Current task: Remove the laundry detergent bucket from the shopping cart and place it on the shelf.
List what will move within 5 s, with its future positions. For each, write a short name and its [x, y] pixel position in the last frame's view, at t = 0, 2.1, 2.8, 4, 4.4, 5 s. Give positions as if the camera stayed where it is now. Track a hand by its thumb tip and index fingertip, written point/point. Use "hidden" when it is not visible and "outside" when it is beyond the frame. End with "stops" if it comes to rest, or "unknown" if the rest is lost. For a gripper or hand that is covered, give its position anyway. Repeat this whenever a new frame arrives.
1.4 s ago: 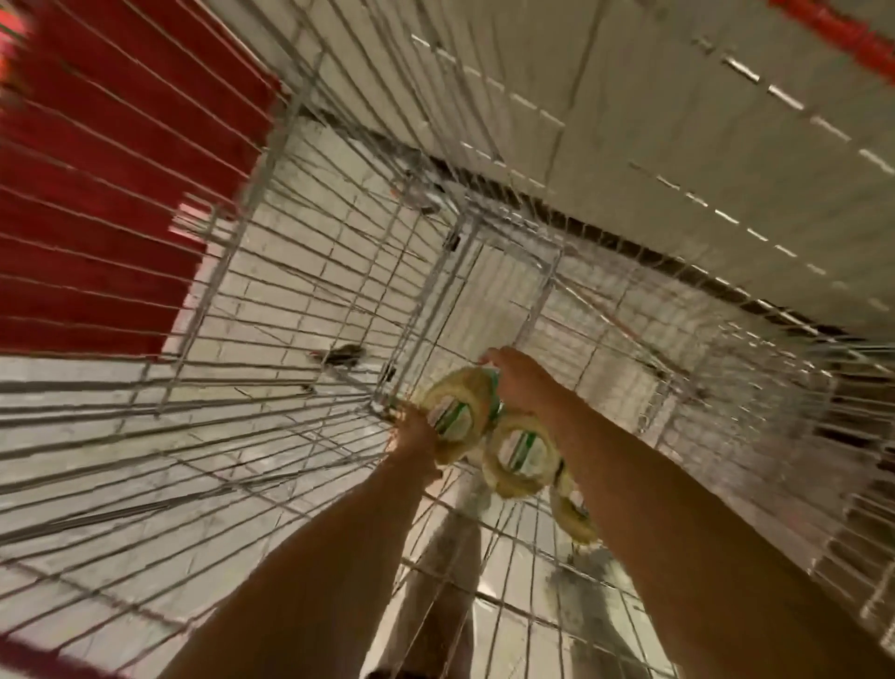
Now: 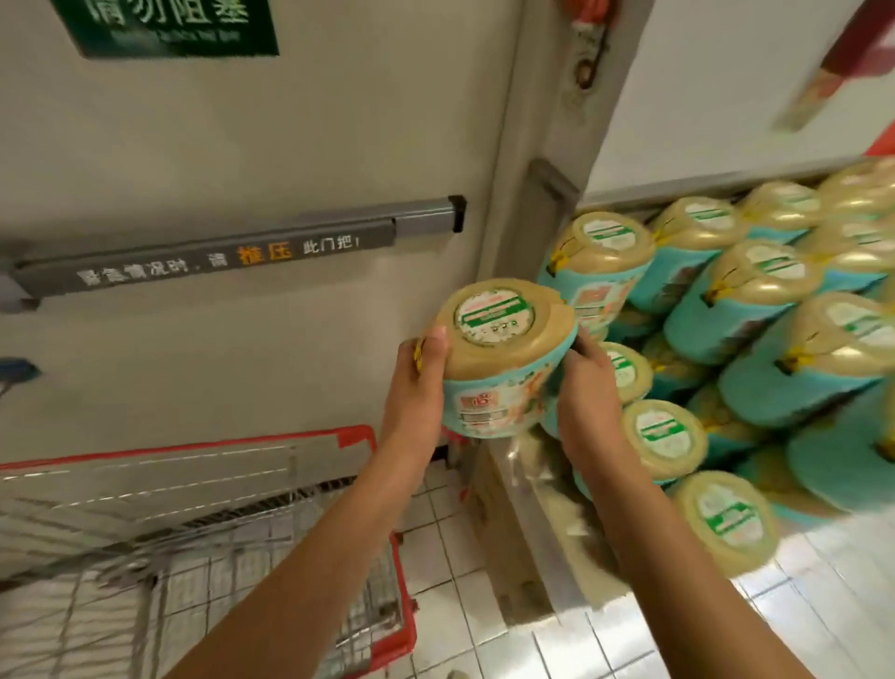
teal detergent bucket with gold lid: [499, 356] hidden [645, 311] stops
teal detergent bucket with gold lid: hidden [245, 657] [253, 461] [728, 373] stops
left hand: [440, 328]/[449, 341] [205, 664]/[228, 655] [180, 440]/[193, 430] [570, 398]/[567, 391] [157, 590]/[166, 590] [266, 648]/[296, 649]
right hand: [555, 356]/[545, 310] [233, 614]/[246, 619] [289, 410]/[283, 440] [675, 449]/[697, 435] [216, 549]/[208, 552] [278, 608]/[295, 604]

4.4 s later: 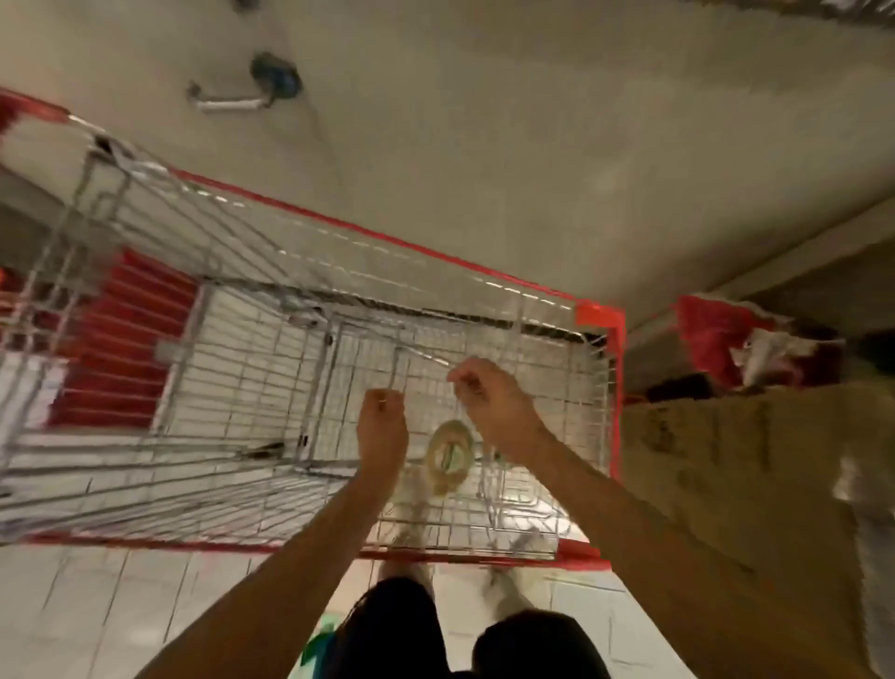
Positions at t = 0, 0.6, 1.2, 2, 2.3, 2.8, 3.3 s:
teal detergent bucket with gold lid: [449, 456] [452, 457] [464, 374] hidden hidden outside outside
left hand: [396, 398]/[402, 400] [424, 451]/[446, 464] [418, 353]/[441, 369] unknown
right hand: [466, 392]/[457, 390] [439, 423]/[450, 425] [475, 330]/[495, 327] unknown

